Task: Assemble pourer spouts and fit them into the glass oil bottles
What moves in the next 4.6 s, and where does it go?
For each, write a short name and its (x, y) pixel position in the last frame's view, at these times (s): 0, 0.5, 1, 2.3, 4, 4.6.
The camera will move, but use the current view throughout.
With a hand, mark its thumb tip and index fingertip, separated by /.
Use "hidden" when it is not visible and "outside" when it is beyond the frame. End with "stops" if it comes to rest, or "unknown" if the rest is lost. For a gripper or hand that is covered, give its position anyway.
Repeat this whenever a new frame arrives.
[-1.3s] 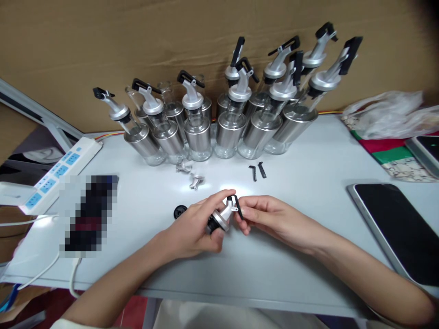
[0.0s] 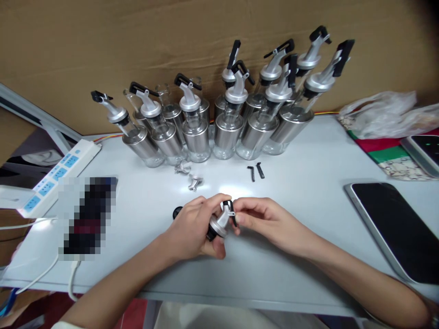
silver pourer spout with black lever: (221, 222) (225, 228) (232, 239) (241, 209) (314, 201) hidden
glass oil bottle with steel sleeve: (204, 111) (204, 111) (204, 111) (204, 111) hidden (247, 247)
left hand: (218, 234)/(232, 201) (221, 245)/(239, 208) (226, 255)/(248, 211) (227, 225)/(234, 202) unknown
right hand: (231, 216)/(237, 229) (240, 243)/(218, 226) (233, 250)/(230, 238) (254, 195)/(241, 205) (309, 166)/(299, 163) unknown

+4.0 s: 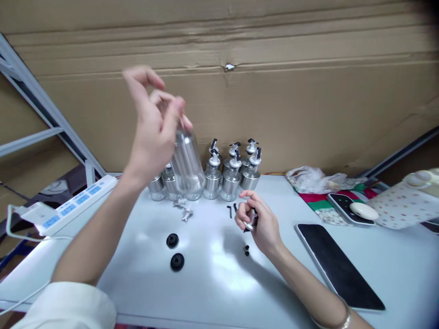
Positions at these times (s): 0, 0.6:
silver pourer spout with black lever: (251, 220) (235, 185)
right hand: (246, 200)/(244, 199) (233, 161)/(233, 155)

